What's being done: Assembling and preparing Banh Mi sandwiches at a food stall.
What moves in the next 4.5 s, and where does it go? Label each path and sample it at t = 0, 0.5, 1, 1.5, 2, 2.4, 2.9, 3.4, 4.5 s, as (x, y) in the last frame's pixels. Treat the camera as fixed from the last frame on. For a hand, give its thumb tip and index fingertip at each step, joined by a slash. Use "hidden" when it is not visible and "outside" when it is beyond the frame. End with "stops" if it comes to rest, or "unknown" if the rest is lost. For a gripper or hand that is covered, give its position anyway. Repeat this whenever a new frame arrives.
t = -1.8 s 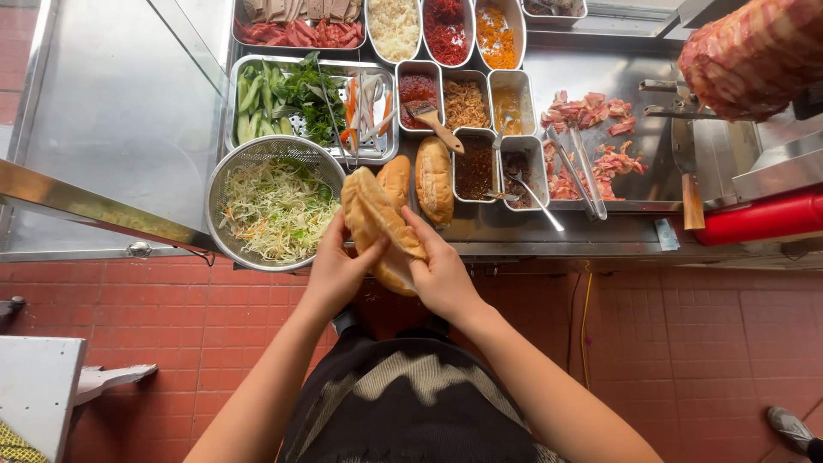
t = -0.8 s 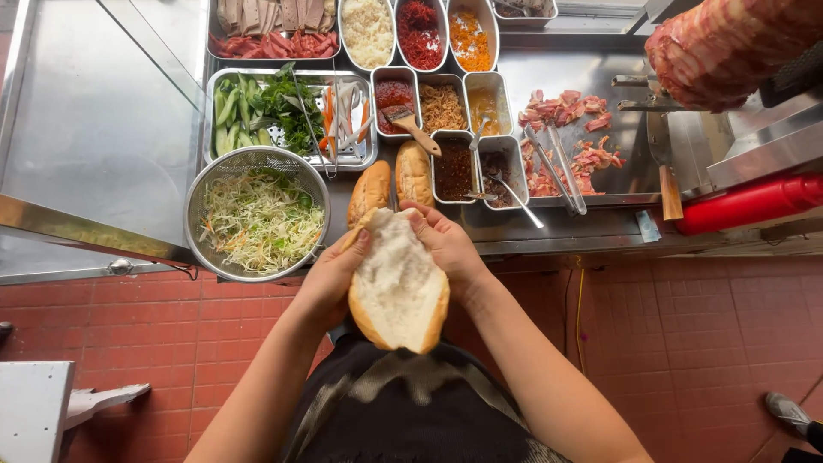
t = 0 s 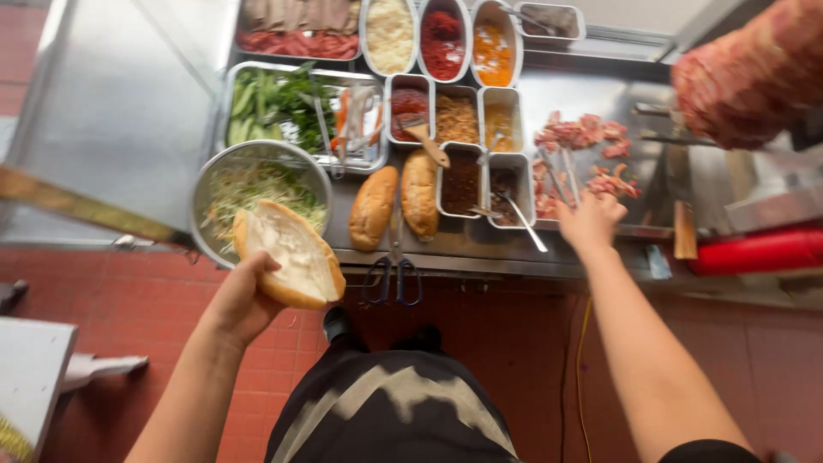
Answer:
baguette roll: (288, 255) (209, 271) (199, 273) (201, 259) (223, 214) (232, 204) (220, 206) (247, 220) (277, 224)
metal tongs: (563, 180) (493, 193) (287, 233) (283, 195) (259, 221) (258, 235) (277, 251) (239, 232) (529, 185)
left hand: (275, 265)/(287, 243) (188, 267)/(211, 246) (181, 271)/(204, 253) (181, 258)/(208, 241) (207, 212)/(211, 190) (218, 220)/(232, 198) (192, 218)/(215, 186) (236, 235)/(252, 213) (221, 206)/(290, 184)
right hand: (558, 206)/(581, 199) (497, 198)/(510, 179) (325, 215)/(321, 206) (321, 209)/(317, 188) (300, 247)/(298, 235) (291, 272)/(299, 230) (309, 282)/(316, 247) (273, 267)/(277, 228) (523, 216)/(538, 205)

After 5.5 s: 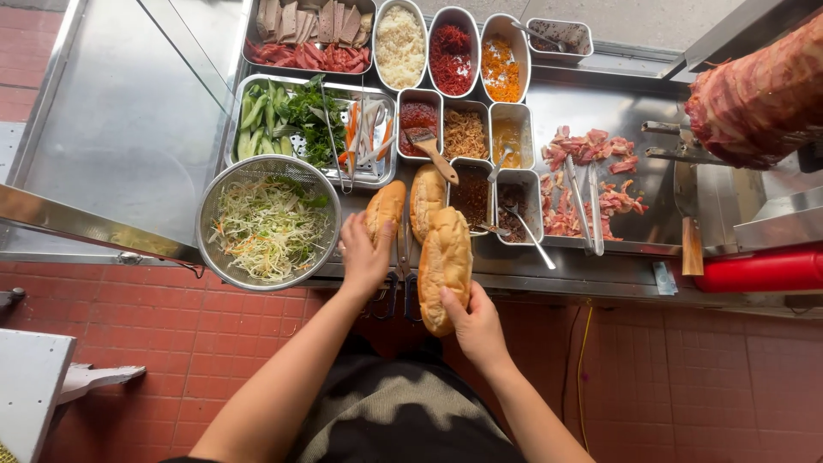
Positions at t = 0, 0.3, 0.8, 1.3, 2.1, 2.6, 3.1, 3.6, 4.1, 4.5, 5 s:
baguette roll: (445, 268) (443, 268) (386, 238) (390, 203) (376, 214) stops
baguette roll: (383, 215) (388, 226) (340, 264) (322, 280) (325, 388) (329, 343) (325, 347) (323, 370) (301, 258) (313, 195) (325, 197)
dark-handled scissors: (401, 270) (401, 270) (401, 270) (401, 270) (401, 270) (401, 270) (396, 317) (418, 400) outside (348, 427) (384, 357)
left hand: (390, 225)/(369, 212) (400, 251)/(373, 244) (357, 299)/(330, 285) (303, 308)/(296, 275) (312, 343)/(352, 356) (332, 321)/(346, 334) (318, 329)/(341, 341) (312, 347)/(338, 354) (243, 227)/(305, 239) (251, 163)/(328, 185) (274, 167)/(332, 172)
right hand: (446, 291)/(440, 282) (440, 291)/(443, 279) (387, 259)/(402, 247) (382, 219)/(399, 222) (438, 395)/(440, 395) (407, 350)/(408, 351) (392, 328)/(400, 327) (424, 411)/(409, 402) outside outside/(343, 422) (374, 397)/(371, 365)

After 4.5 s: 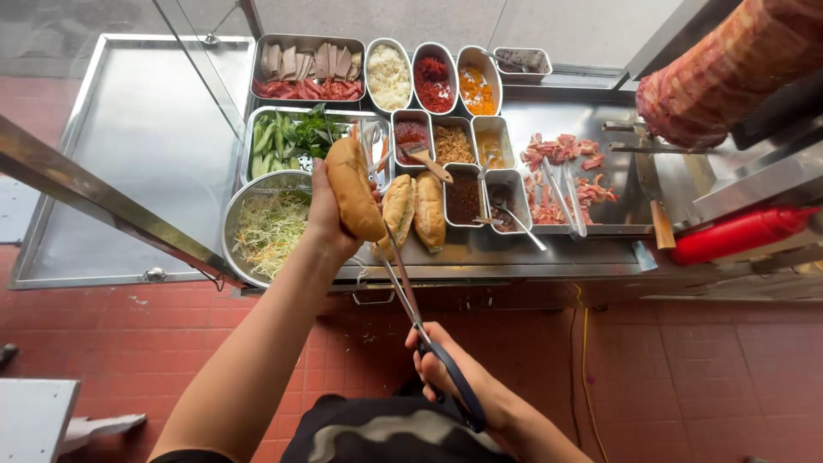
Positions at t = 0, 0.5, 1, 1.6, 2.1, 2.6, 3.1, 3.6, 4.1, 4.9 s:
baguette roll: (354, 189) (368, 187) (342, 183) (331, 210) (303, 232) (299, 244) (362, 237) (425, 219) (472, 245) (474, 209)
dark-handled scissors: (422, 332) (436, 286) (392, 280) (373, 276) (397, 271) (352, 262) (357, 260) stops
left hand: (311, 161)/(368, 177) (330, 162)/(371, 167) (301, 169)/(346, 167) (278, 162)/(336, 178) (256, 187)/(294, 198) (268, 215)/(313, 212) (354, 225)/(353, 217) (428, 241)/(414, 211) (457, 245)/(459, 221) (454, 243)/(460, 215)
right hand: (429, 360)/(409, 347) (440, 304)/(426, 301) (388, 291)/(381, 294) (367, 293)/(362, 289) (387, 273)/(389, 295) (349, 278)/(365, 250) (361, 276)/(386, 211) (436, 246)/(444, 198) (489, 233)/(488, 219) (519, 233)/(492, 183)

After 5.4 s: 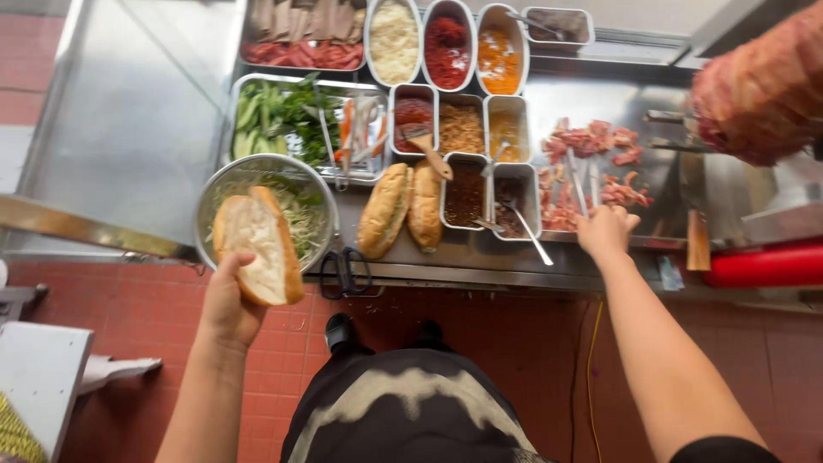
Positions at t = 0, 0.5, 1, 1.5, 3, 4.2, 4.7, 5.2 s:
baguette roll: (259, 246) (199, 239) (195, 255) (192, 259) (237, 223) (199, 250) (204, 221) (206, 215)
metal tongs: (584, 186) (306, 222) (266, 224) (278, 231) (260, 247) (278, 233) (242, 261) (264, 272)
left hand: (250, 256)/(258, 234) (196, 247)/(180, 223) (188, 259)/(191, 235) (188, 264)/(178, 238) (221, 245)/(220, 201) (183, 262)/(186, 226) (191, 234)/(209, 204) (186, 228)/(211, 195)
right hand: (578, 219)/(592, 214) (317, 258)/(325, 228) (276, 252)/(282, 227) (283, 260)/(293, 238) (271, 287)/(281, 238) (285, 266)/(288, 236) (254, 308)/(256, 265) (277, 326)/(284, 269)

